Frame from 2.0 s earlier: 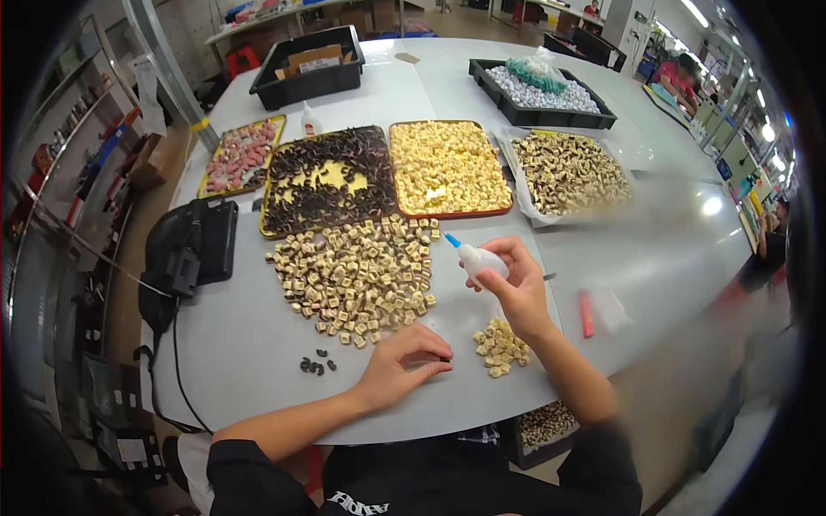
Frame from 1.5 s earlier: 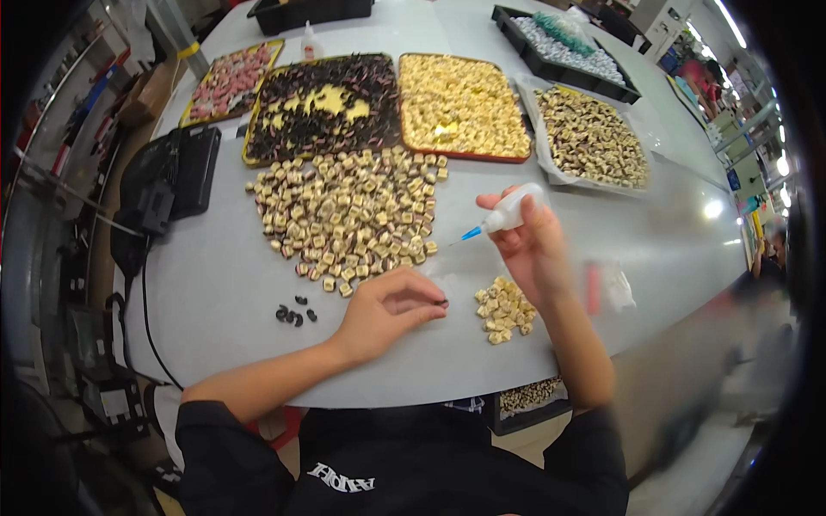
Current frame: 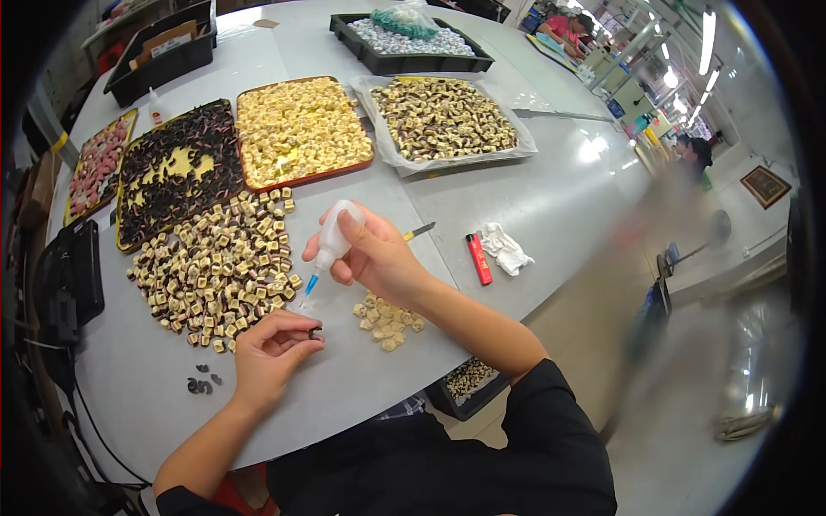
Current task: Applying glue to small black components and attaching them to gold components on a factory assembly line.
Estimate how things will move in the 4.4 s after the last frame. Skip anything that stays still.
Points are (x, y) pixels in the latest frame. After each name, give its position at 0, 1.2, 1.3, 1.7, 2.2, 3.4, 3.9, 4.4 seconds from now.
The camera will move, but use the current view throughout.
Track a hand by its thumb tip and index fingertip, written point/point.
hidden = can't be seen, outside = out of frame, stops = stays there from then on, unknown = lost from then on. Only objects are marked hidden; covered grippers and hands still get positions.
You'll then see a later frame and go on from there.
white glue bottle with blue nozzle: (336, 235) (328, 269) (327, 269) (327, 273) (322, 273) (330, 269) (329, 269) (324, 274)
small black C-shaped component: (315, 333) (329, 339) stops
left hand: (320, 347)/(316, 324) (328, 349)/(322, 314) (328, 349)/(322, 314) (327, 350)/(321, 315) (329, 352)/(320, 314) stops
right hand: (354, 205)/(325, 221) (334, 250)/(331, 256) (333, 253)/(330, 257) (330, 260)/(330, 262) (334, 254)/(330, 257) (335, 253)/(336, 252) (336, 254)/(336, 253) (339, 260)/(334, 253)

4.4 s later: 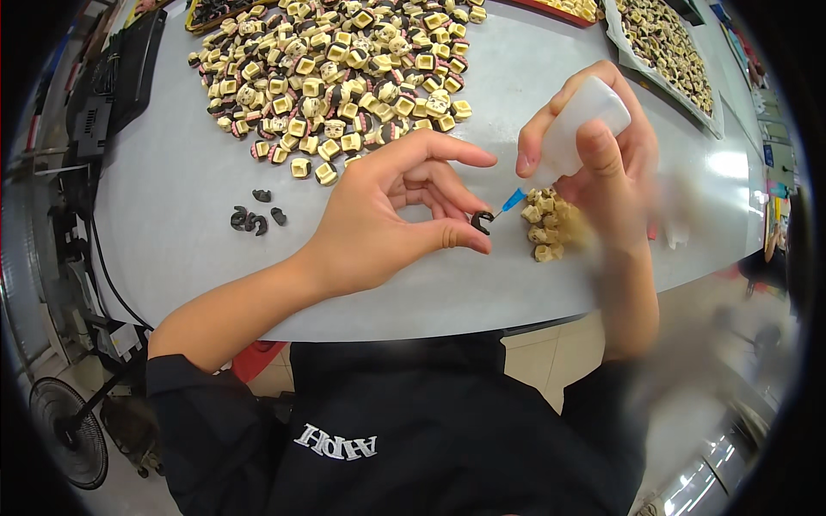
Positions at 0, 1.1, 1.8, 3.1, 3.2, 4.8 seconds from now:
white glue bottle with blue nozzle: (578, 126) (580, 60) (565, 58) stops
small black C-shaped component: (480, 222) (482, 201) (471, 201) (461, 181) (453, 173) hidden
small pale gold component: hidden hidden hidden (510, 153) (492, 166) (518, 121)
left hand: (481, 240)/(486, 167) (479, 226)/(481, 158) (472, 227)/(475, 160) (470, 199)/(457, 175) (462, 191)/(447, 169) unknown
right hand: (604, 120)/(561, 100) (585, 57)/(593, 30) (760, 131)/(756, 107) (518, 160)/(505, 135) (510, 158)/(494, 143) (508, 120)/(483, 88)

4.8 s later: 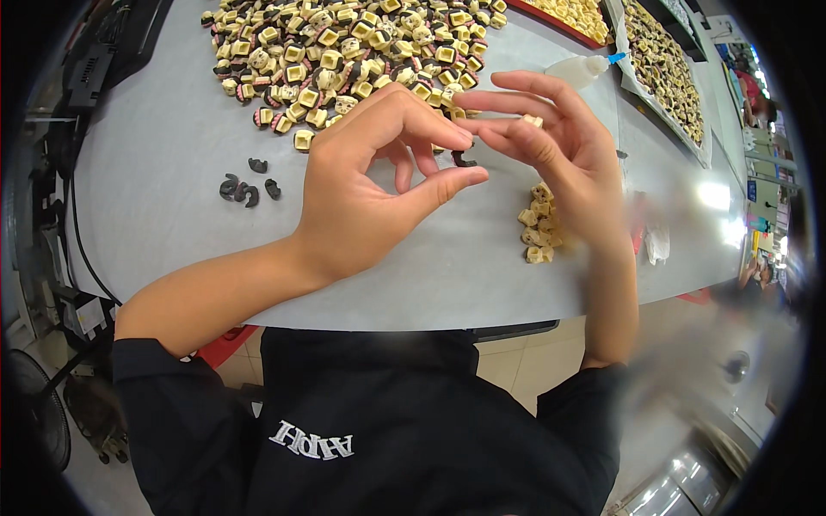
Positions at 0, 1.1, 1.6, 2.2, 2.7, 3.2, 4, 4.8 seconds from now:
small black C-shaped component: hidden (461, 156) (459, 155) (468, 168) (473, 180) (473, 181) (480, 205) (475, 190)
small pale gold component: (532, 123) (518, 122) (504, 136) (487, 159) (490, 175) (492, 178) (496, 210) (490, 194)
right hand: (523, 121)/(503, 87) (518, 136)/(507, 102) (513, 149)/(495, 118) (494, 160)/(472, 143) (491, 176)/(473, 153) (500, 180)/(491, 151) (503, 214)/(497, 159) (502, 202)/(492, 138)

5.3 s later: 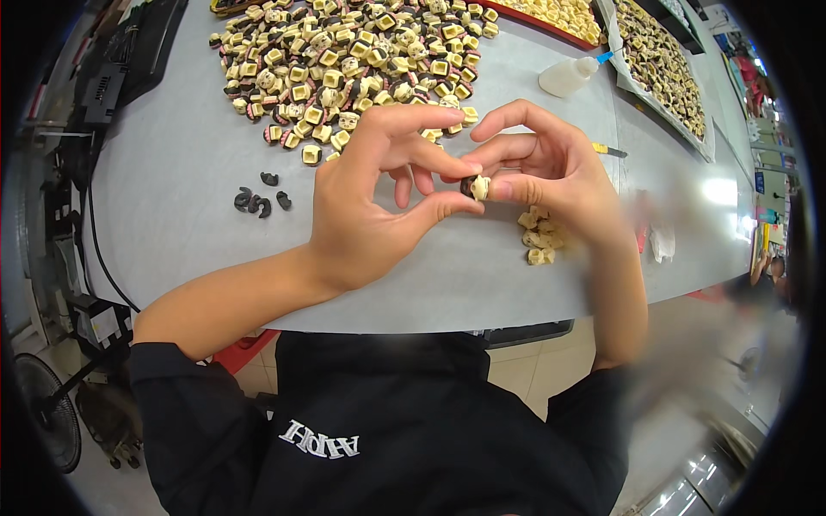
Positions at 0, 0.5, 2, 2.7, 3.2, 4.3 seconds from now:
white glue bottle with blue nozzle: (568, 76) (568, 76) (568, 76) (568, 76) (568, 64) (619, 102)
small black C-shaped component: (469, 186) (475, 164) hidden hidden hidden hidden
small pale gold component: (481, 188) (487, 167) (426, 107) hidden hidden hidden
small black C-shaped component: (270, 178) (270, 178) (270, 178) (270, 178) (270, 158) (468, 215)
left hand: (460, 205)/(447, 122) (462, 193)/(442, 118) (429, 134)/(430, 94) (252, 136)/(247, 118) (271, 171)/(262, 163) (469, 236)/(470, 207)
right hand: (494, 192)/(479, 136) (501, 170)/(475, 121) (605, 83)/(624, 71) (561, 81)/(565, 64) (564, 74)/(568, 64) (652, 86)/(601, 62)

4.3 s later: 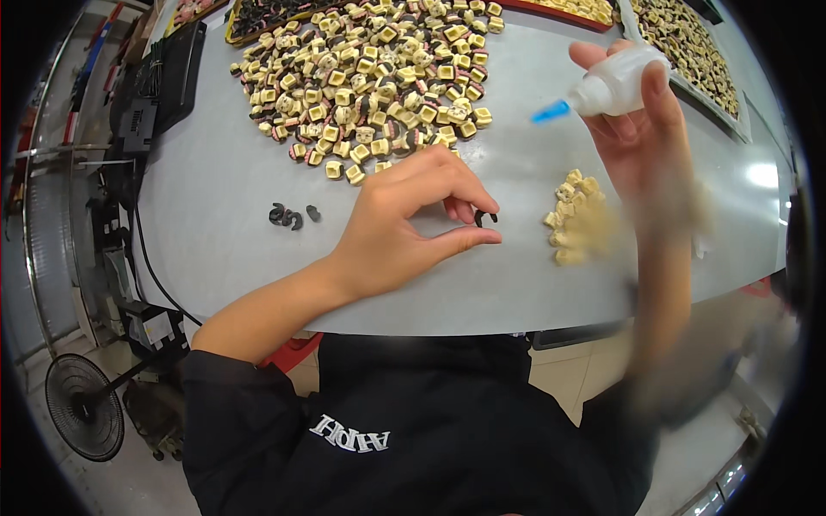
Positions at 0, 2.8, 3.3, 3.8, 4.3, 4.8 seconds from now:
white glue bottle with blue nozzle: (617, 83) (535, 158) (546, 155) (553, 156) (628, 69) (579, 69)
small black C-shaped component: (484, 218) (479, 237) (478, 231) stops
left hand: (490, 238)/(488, 210) (494, 258)/(473, 221) (492, 257)/(469, 218) (491, 255)/(469, 218) (479, 253)/(464, 217) (483, 250)/(463, 218)
right hand: (662, 59)/(607, 42) (542, 157)/(537, 136) (550, 157)/(548, 120) (555, 161)/(555, 122) (628, 60)/(607, 47) (566, 72)/(589, 50)

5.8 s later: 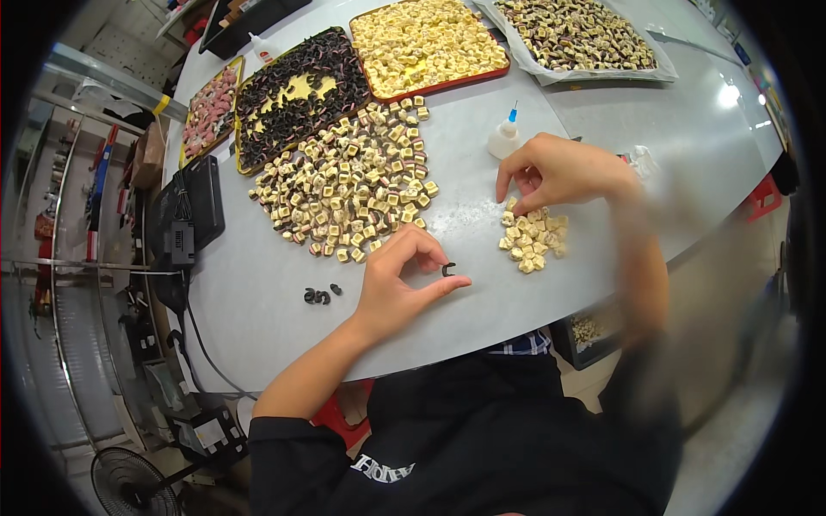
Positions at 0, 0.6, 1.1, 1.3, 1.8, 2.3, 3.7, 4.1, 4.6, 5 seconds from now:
small black C-shaped component: (447, 270) (422, 252) (422, 257) (421, 257) (441, 241) (402, 241) hidden hidden hidden hidden
small pale gold component: (512, 204) (441, 229) (430, 255) (430, 257) (436, 250) (401, 234) hidden hidden hidden hidden
left hand: (462, 283)/(439, 265) (446, 263)/(412, 247) (441, 267)/(409, 252) (445, 271)/(413, 255) (437, 260)/(428, 236) (419, 250)/(397, 226) (320, 175)/(313, 160) (338, 186)/(336, 170) (343, 188)/(346, 179) (348, 192)/(352, 185)
right hand: (523, 215)/(516, 197) (452, 238)/(444, 228) (438, 256)/(421, 230) (436, 262)/(417, 235) (439, 252)/(429, 218) (471, 165)/(466, 152) (517, 103)/(508, 87) (556, 83)/(541, 80) (567, 67)/(553, 71) (567, 66)/(549, 69)

